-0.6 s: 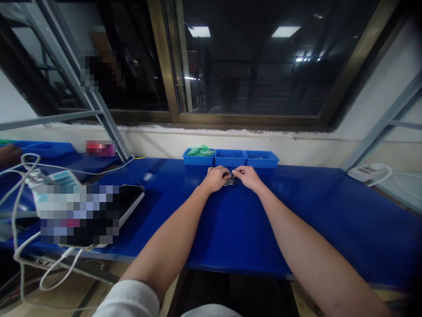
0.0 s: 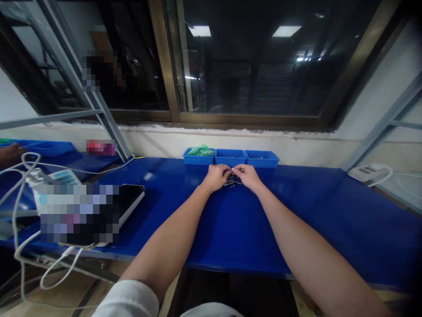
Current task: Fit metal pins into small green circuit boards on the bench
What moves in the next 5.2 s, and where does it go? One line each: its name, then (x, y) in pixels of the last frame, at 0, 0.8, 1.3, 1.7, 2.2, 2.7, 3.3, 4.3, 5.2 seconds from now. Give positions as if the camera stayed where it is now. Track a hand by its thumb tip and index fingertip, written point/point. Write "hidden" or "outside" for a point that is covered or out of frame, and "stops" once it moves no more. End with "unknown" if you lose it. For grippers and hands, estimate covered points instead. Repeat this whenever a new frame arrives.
left hand: (230, 171)/(232, 173) (220, 167)/(222, 164) (228, 174)/(224, 165) (236, 185)/(229, 172) (235, 178)/(234, 171) (231, 172)/(232, 174) (224, 165)/(225, 166) (236, 186)/(230, 172) (230, 172)/(229, 176)
right hand: (233, 169)/(232, 171) (241, 161)/(242, 172) (241, 166)/(239, 168) (236, 181)/(236, 182) (236, 170)/(238, 177) (234, 171)/(234, 173) (244, 159)/(241, 171) (236, 178)/(234, 177) (234, 168)/(237, 177)

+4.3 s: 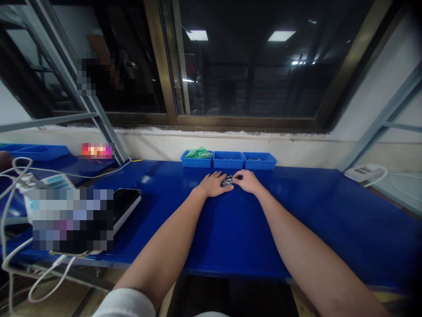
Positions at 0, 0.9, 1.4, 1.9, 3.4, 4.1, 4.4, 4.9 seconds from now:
left hand: (234, 188)/(228, 174) (228, 174)/(227, 178) (229, 172)/(227, 172) (223, 171)/(221, 172) (234, 185)/(230, 176) (231, 179)/(231, 175) (227, 174)/(228, 177) (226, 172)/(226, 174)
right hand: (234, 180)/(232, 179) (232, 171)/(235, 179) (236, 167)/(237, 175) unknown

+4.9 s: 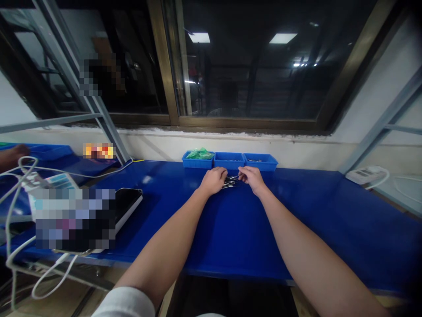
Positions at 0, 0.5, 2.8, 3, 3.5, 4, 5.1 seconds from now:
left hand: (227, 173)/(227, 175) (225, 176)/(223, 170) (222, 175)/(222, 175) (222, 176)/(223, 175) (222, 177)/(223, 176) (234, 187)/(228, 173) (228, 174)/(229, 178)
right hand: (239, 168)/(238, 175) (255, 163)/(253, 160) unknown

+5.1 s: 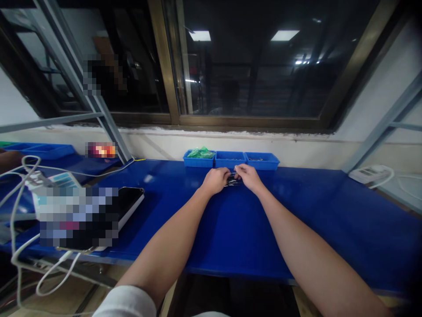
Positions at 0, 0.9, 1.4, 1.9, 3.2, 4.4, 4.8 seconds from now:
left hand: (230, 173)/(230, 177) (226, 167)/(226, 168) (234, 182)/(226, 168) (235, 184)/(230, 175) (230, 174)/(231, 175) (237, 187)/(230, 174) (237, 188)/(232, 176)
right hand: (235, 167)/(235, 173) (242, 163)/(241, 171) (244, 167)/(248, 158) (234, 179)/(232, 178) (234, 171)/(235, 172) (235, 178)/(234, 173) (233, 181)/(233, 180)

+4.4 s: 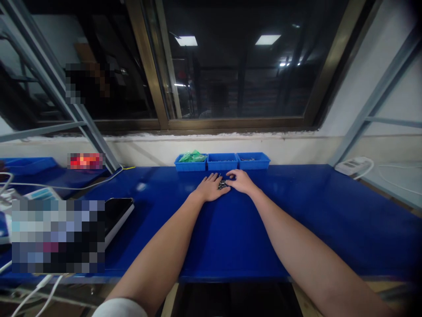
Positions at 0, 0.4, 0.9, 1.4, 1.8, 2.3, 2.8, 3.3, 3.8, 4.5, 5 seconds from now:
thin metal pin: hidden hidden hidden (225, 176) (233, 184) (236, 187) hidden hidden hidden hidden hidden
left hand: (230, 189)/(223, 177) (230, 190)/(225, 178) (230, 190)/(226, 176) (224, 178)/(227, 176) (224, 178)/(225, 177) (223, 179)/(220, 172) (231, 189)/(223, 176) (231, 189)/(225, 177) (223, 181)/(226, 177) (222, 175)/(224, 176) (222, 174)/(220, 168)
right hand: (228, 180)/(226, 175) (226, 183)/(226, 182) (226, 182)/(226, 181) (225, 173)/(227, 182) (228, 172)/(228, 174) (239, 167)/(244, 156) (226, 183)/(224, 179) (226, 180)/(226, 182) (226, 175)/(225, 178) (225, 173)/(225, 174) (235, 164)/(235, 172)

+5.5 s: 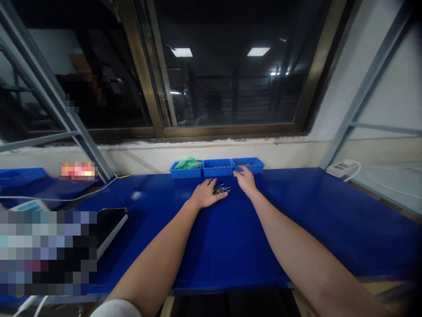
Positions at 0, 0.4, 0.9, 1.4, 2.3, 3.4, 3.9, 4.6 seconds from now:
thin metal pin: hidden hidden hidden hidden hidden hidden (219, 182) (227, 188)
left hand: (225, 194)/(217, 179) (227, 196)/(220, 183) (227, 196)/(219, 183) (227, 195)/(220, 183) (216, 180)/(217, 178) (226, 197)/(220, 183) (220, 183)/(221, 185) (213, 175)/(212, 173)
right hand: (234, 171)/(236, 165) (223, 187)/(222, 187) (223, 187)/(223, 187) (223, 185)/(225, 187) (229, 168)/(228, 177) (219, 188)/(219, 187) (220, 178)/(223, 186) (224, 172)/(227, 182)

